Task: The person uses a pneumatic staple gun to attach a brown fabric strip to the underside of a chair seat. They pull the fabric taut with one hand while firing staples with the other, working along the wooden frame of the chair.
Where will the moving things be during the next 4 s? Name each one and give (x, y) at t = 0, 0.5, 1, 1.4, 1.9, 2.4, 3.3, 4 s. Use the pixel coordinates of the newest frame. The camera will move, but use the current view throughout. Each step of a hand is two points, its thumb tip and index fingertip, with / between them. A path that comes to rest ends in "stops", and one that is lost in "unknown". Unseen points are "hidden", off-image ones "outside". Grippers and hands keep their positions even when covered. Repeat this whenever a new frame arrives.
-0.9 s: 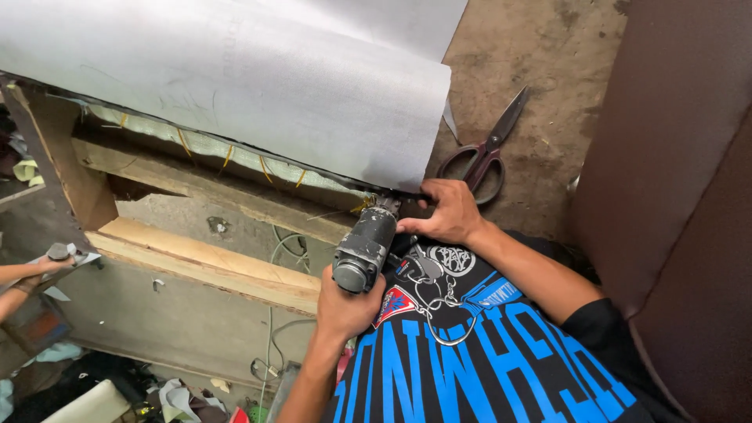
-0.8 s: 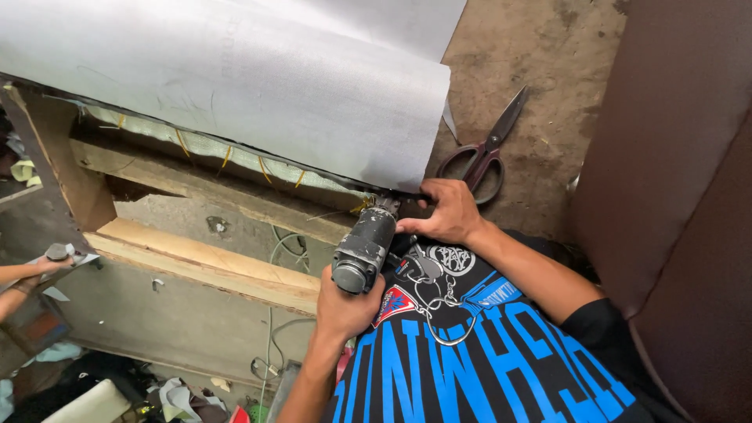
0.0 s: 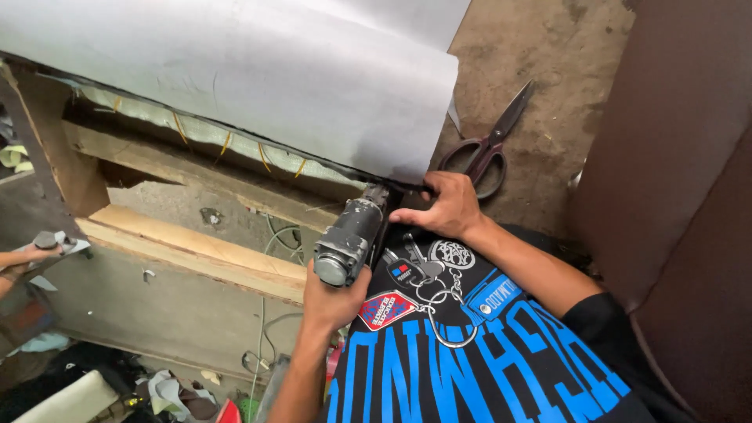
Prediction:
pneumatic staple gun: (351, 239) (361, 232) (349, 237) (348, 233) (352, 231) (343, 220) (311, 357) (225, 370)
wooden chair seat with grey fabric: (226, 135) (226, 135) (226, 135) (226, 135) (226, 135) (226, 135) (229, 158) (213, 189)
dark brown fabric strip: (405, 187) (405, 186) (405, 187) (405, 187) (404, 186) (404, 181) (408, 161) (455, 129)
left hand: (361, 269)/(362, 274) (367, 263)/(365, 271) (356, 269)/(359, 279) (357, 264)/(354, 276) (356, 261)/(354, 274) (347, 247)/(350, 255) (332, 372)/(333, 372) (244, 376)/(235, 354)
right hand: (394, 218)/(432, 203) (394, 215)/(431, 202) (393, 214)/(431, 203) (398, 199)/(430, 203) (401, 189)/(432, 203) (403, 185)/(432, 200) (399, 175)/(423, 177) (334, 252)/(392, 235)

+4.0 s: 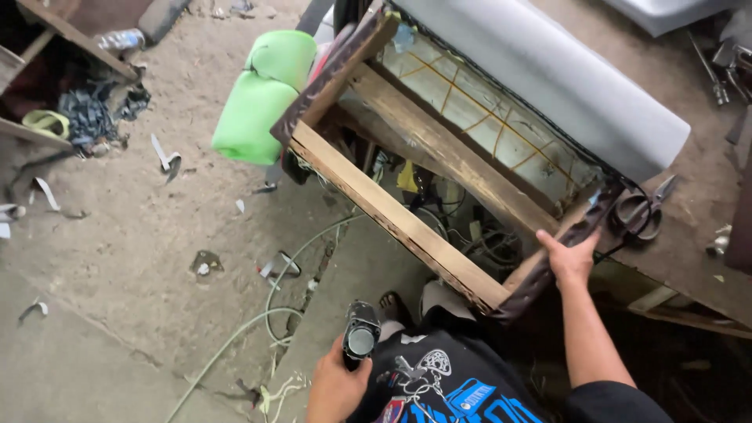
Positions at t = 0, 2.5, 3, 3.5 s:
pneumatic staple gun: (361, 333) outside stops
wooden chair seat with grey fabric: (476, 141) hidden (489, 108) (502, 95)
red-handled scissors: hidden outside outside (485, 36)
left hand: (366, 359)/(353, 331) outside outside (467, 18)/(470, 26)

